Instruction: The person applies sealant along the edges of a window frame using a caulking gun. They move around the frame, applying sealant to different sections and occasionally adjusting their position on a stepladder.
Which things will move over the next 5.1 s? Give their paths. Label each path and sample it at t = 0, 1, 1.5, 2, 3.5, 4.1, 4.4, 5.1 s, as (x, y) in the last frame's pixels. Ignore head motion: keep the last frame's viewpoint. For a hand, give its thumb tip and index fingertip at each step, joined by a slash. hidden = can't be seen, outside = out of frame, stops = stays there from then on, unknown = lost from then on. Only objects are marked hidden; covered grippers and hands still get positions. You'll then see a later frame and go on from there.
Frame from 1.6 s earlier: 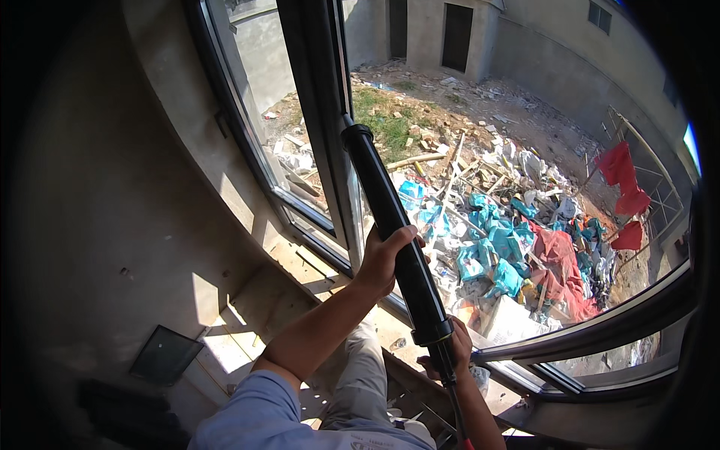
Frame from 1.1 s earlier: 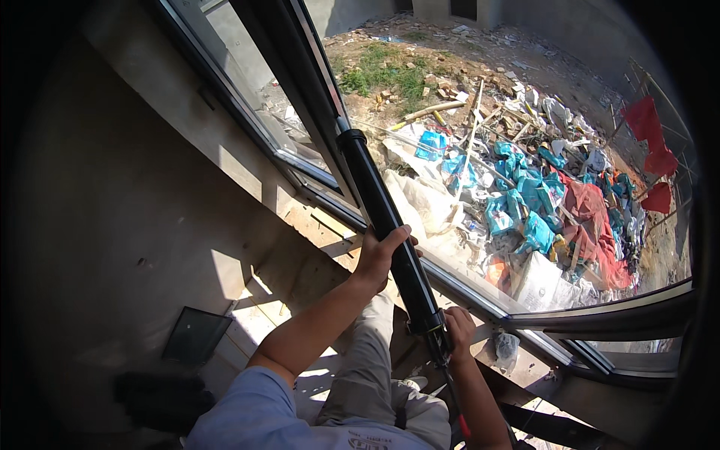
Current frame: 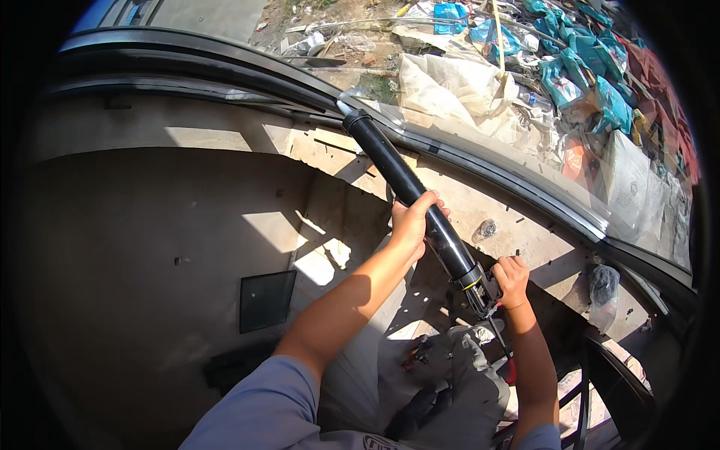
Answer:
black caulking gun with red hook: (431, 220) (440, 220) (448, 217) (449, 222) (413, 230) (462, 264) (482, 276) (514, 297)
left hand: (437, 193)/(431, 194) (445, 198)/(441, 198) (450, 197)/(450, 202) (450, 199)/(450, 202) (428, 217)/(427, 221) (476, 247)/(474, 247) (498, 259)/(495, 261) (530, 278)/(527, 281)
right hand: (487, 278)/(497, 272) (481, 270)/(485, 249) (488, 262)/(492, 249) (485, 264)/(489, 256) (440, 296)/(449, 288) (484, 341)/(493, 337) (498, 354)/(506, 355) (528, 379)/(531, 378)

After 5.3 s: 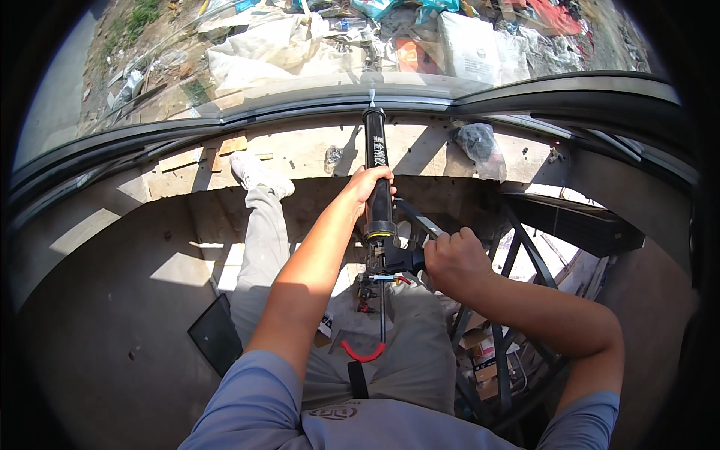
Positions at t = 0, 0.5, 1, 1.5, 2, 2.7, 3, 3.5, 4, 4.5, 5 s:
black caulking gun with red hook: (379, 197) (388, 196) (393, 194) (391, 194) (400, 194) (423, 186) (418, 186) (389, 189) (382, 188) (394, 248) (406, 308)
left hand: (390, 173)/(390, 177) (399, 173)/(399, 177) (405, 173)/(403, 176) (406, 172)/(400, 173) (415, 173)/(401, 171) (432, 174)/(403, 146) (429, 175)/(406, 143) (403, 185)/(394, 146) (398, 179)/(388, 150) (410, 221)/(400, 203) (374, 273)/(393, 251)
right hand: (440, 258)/(443, 258) (450, 259)/(452, 258) (419, 287)/(427, 240) (415, 283)/(421, 239) (424, 286)/(433, 240) (432, 279)/(447, 243) (406, 273)/(420, 244) (354, 266)/(375, 243) (362, 267)/(387, 236) (412, 338)/(425, 302) (466, 402)/(474, 374)

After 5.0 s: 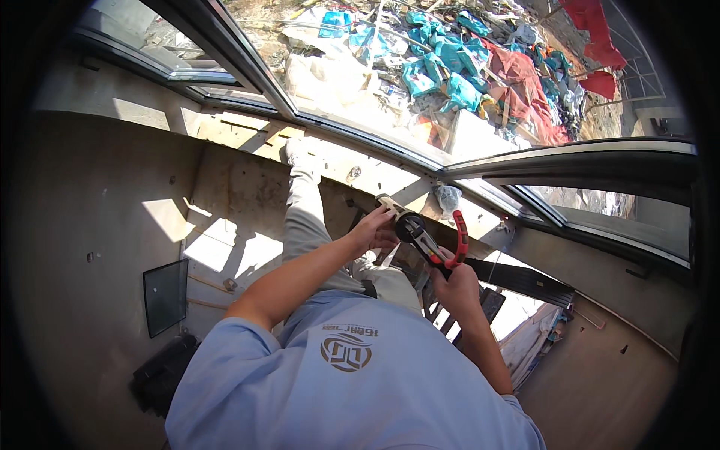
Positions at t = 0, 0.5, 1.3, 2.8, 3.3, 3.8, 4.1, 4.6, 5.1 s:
black caulking gun with red hook: (405, 223) (450, 239) (448, 219) (470, 237) (483, 263) (428, 252) (394, 235) (386, 222) (349, 212)
left hand: (389, 211)/(397, 210) (414, 176)/(419, 181) (408, 173)/(407, 164) (420, 223)/(444, 182) (433, 218)/(455, 196) (392, 230)/(419, 220) (362, 233)/(378, 215) (366, 233)/(371, 211) (331, 224)/(340, 205)
right hand: (431, 269)/(437, 250) (504, 312)/(514, 287) (479, 307)/(487, 297) (504, 314)/(505, 306) (499, 351)/(515, 325) (473, 323)/(495, 311) (457, 336)/(470, 339) (454, 339)/(456, 343) (451, 345)/(452, 351)

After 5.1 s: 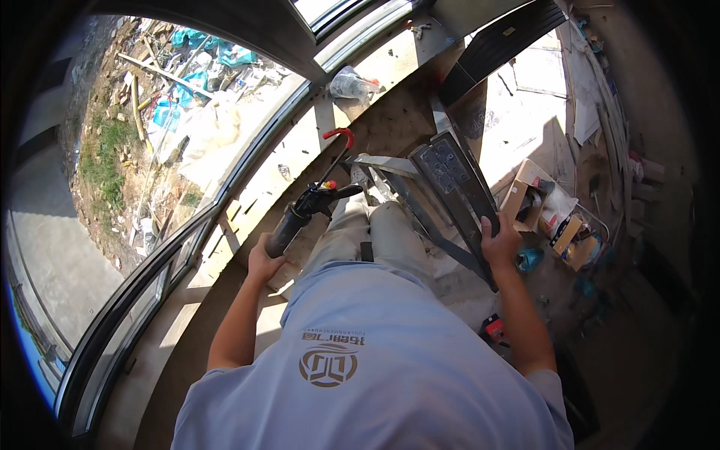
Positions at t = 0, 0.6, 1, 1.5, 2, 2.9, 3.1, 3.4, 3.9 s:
black caulking gun with red hook: (283, 232) (275, 209) (281, 220) (282, 251) (282, 248) (265, 274) (260, 276) (251, 274) (239, 282)
dark metal stepladder: (433, 208) (433, 208) (433, 208) (433, 208) (433, 208) (460, 168) (449, 181) (431, 209) (408, 239)
left hand: (284, 255)/(273, 238) (283, 230)/(272, 218) (291, 235)/(279, 228) (293, 265)/(281, 261) (290, 261)/(281, 257) (278, 282)/(269, 279) (272, 282)/(264, 279) (261, 281)/(253, 278) (247, 288)/(239, 284)
right hand: (483, 216)/(494, 215) (498, 227)/(509, 223) (514, 210)/(527, 201) (524, 206)/(533, 199) unknown

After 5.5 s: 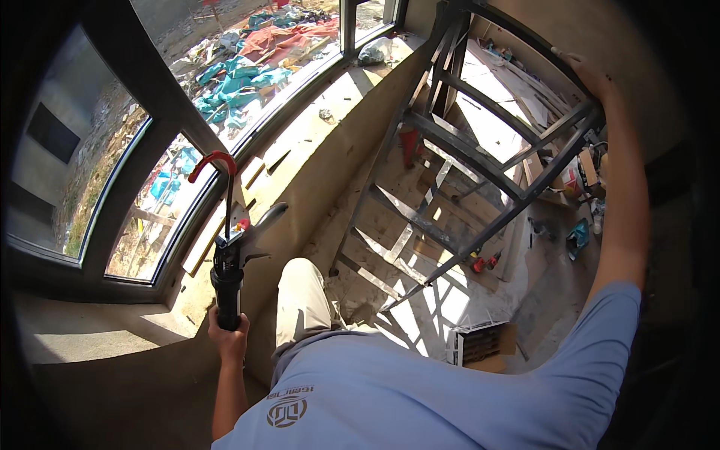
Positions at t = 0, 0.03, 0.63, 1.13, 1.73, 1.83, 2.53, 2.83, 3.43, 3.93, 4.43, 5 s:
black caulking gun with red hook: (227, 295) (228, 295) (261, 235) (280, 167) (218, 174) (196, 175) (241, 71) (250, 20) outside outside outside outside
left hand: (243, 315)/(227, 307) (242, 315)/(226, 307) (271, 259)/(257, 247) (283, 192)/(269, 182) (234, 198)/(211, 195) (219, 198)/(196, 199) (241, 85)/(222, 82) (252, 25)/(231, 30) outside outside outside outside
right hand: (562, 55)/(558, 52) (560, 55)/(557, 52) (560, 54)/(569, 75) (565, 81)/(571, 91) (512, 42)/(512, 35) (511, 43)/(511, 37) (521, 58)/(516, 41) (516, 63)/(510, 44) (506, 65)/(504, 49) (478, 47)/(490, 53) (494, 46)/(507, 52) (489, 60)/(503, 66)

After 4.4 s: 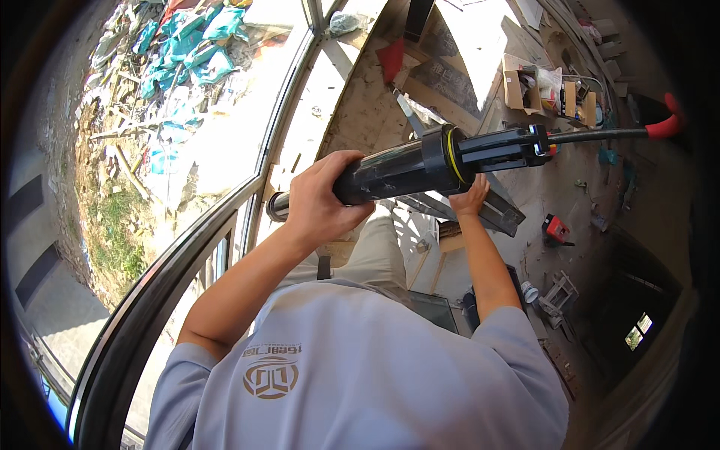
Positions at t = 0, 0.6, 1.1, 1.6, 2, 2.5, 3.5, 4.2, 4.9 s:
black caulking gun with red hook: (394, 172) (400, 155) (440, 198) (520, 293) (582, 161) hidden hidden hidden hidden
left hand: (365, 200)/(361, 156) (368, 189)/(367, 142) (401, 230)/(404, 177) (461, 278)/(523, 260) unknown
right hand: (455, 173)/(466, 169) (450, 172)/(462, 167) (509, 152)/(507, 140) (605, 296)/(630, 257) (554, 274)/(562, 241) (531, 437)/(609, 276) unknown

